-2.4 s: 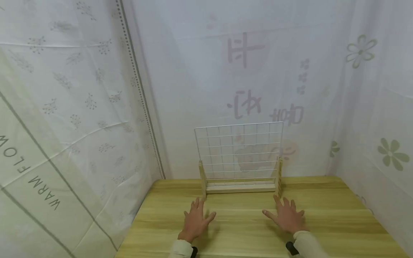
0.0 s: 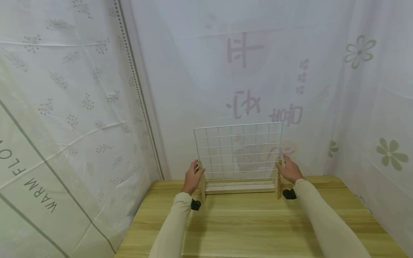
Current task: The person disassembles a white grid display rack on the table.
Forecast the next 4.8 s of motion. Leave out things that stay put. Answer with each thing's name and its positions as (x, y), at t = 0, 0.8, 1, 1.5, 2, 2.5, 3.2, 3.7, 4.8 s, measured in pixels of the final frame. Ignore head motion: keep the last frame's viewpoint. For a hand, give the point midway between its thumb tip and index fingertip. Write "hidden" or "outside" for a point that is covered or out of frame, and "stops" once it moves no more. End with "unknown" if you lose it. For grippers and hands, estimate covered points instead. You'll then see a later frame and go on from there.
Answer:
white wire grid panel: (239, 154) (239, 154) (239, 154) (238, 157) (235, 160) (231, 163) stops
wooden rack stand: (240, 187) (240, 187) (239, 188) (239, 191) (236, 194) (234, 199) stops
left hand: (197, 164) (197, 165) (195, 166) (194, 170) (192, 179) (191, 187) (193, 193) stops
right hand: (277, 159) (275, 160) (277, 159) (276, 160) (272, 161) (265, 162) (247, 165) (235, 168) (234, 169)

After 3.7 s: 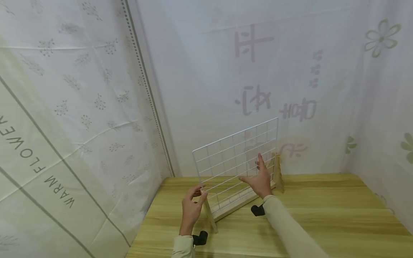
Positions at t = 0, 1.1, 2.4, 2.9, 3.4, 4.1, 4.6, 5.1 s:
white wire grid panel: (240, 163) (240, 163) (241, 156) (241, 147) (242, 142) (240, 129) (246, 143) (261, 169)
right hand: (245, 166) (244, 166) (243, 160) (244, 150) (246, 144) (247, 131) (258, 141) (270, 160)

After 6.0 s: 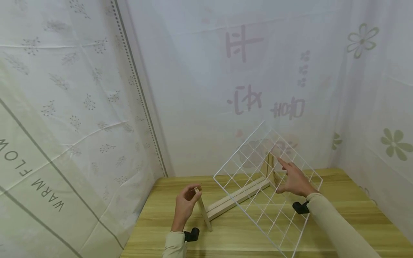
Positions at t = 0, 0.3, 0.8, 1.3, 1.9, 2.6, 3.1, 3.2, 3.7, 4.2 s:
white wire grid panel: (269, 184) (275, 192) (283, 201) (287, 207) (286, 212) (288, 215) stops
wooden rack stand: (239, 197) (238, 197) (235, 199) (231, 202) (228, 204) stops
left hand: (196, 191) (195, 193) (196, 200) (198, 209) (200, 216) (209, 225) (214, 227) (215, 228) (216, 229) (222, 229)
right hand: (273, 175) (278, 181) (284, 190) (287, 197) (286, 206) (286, 211) stops

